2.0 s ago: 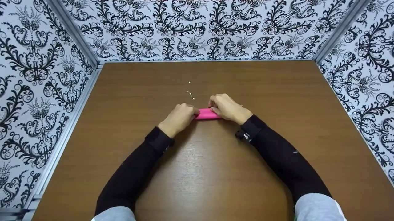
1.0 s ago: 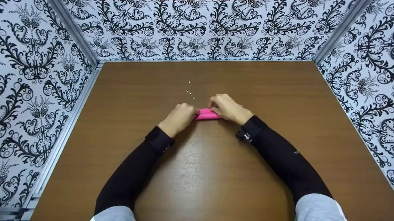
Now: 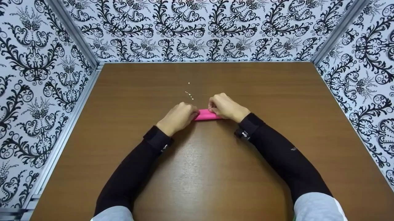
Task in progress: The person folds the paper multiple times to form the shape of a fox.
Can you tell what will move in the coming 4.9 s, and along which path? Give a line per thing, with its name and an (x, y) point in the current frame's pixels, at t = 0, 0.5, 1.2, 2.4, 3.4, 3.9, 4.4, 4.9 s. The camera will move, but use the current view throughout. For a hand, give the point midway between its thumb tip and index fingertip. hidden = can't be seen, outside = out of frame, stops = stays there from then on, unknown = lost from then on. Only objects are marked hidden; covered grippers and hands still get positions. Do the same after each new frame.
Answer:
left hand: (197, 117) (208, 115) (209, 120) (207, 121) (198, 123) (194, 124) (198, 118) (206, 119)

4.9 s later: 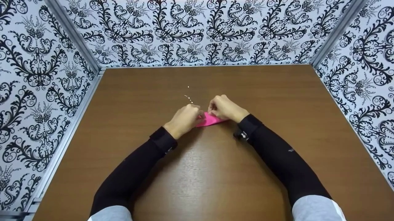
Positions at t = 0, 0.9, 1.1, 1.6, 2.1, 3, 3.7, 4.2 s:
right hand: (211, 115) (211, 114) (211, 114) (212, 113) (213, 124) (214, 126) (221, 125) (229, 124)

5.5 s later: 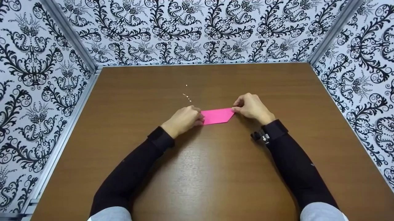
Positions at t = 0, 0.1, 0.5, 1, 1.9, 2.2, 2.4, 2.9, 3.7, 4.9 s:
pink origami paper: (209, 117) (209, 117) (209, 117) (209, 117) (209, 104) (211, 101) (211, 99) (208, 102) (210, 97) (216, 98)
left hand: (204, 126) (204, 126) (204, 126) (204, 126) (207, 103) (210, 98) (209, 100) (205, 103) (208, 97) (213, 102)
right hand: (234, 110) (234, 111) (234, 111) (235, 109) (236, 98) (236, 95) (236, 94) (232, 93) (227, 89) (225, 97)

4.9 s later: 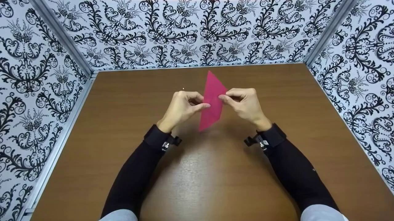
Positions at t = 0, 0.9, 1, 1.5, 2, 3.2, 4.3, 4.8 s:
pink origami paper: (213, 101) (210, 98) (210, 97) (206, 93) (206, 92) (206, 112) (203, 118) (205, 119)
left hand: (210, 106) (206, 100) (206, 99) (203, 95) (202, 96) (207, 113) (201, 116) (200, 114)
right hand: (222, 100) (216, 107) (215, 108) (214, 112) (214, 110) (223, 94) (224, 105) (229, 109)

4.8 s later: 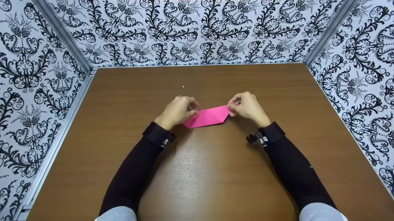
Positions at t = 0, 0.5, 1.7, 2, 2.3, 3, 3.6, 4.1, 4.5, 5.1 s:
left hand: (200, 112) (208, 123) stops
right hand: (229, 108) (232, 111) (233, 110) (234, 111) (235, 109) (232, 111) (222, 120) (218, 127) (216, 131) (215, 133)

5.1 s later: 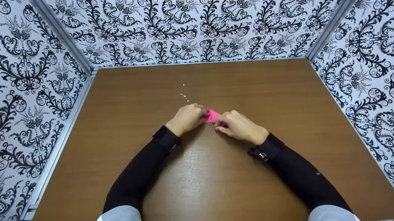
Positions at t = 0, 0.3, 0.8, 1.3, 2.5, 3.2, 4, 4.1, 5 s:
right hand: (217, 131) (217, 131) (217, 131) (216, 132) (217, 111) (215, 112) (218, 113) (218, 114) (226, 119)

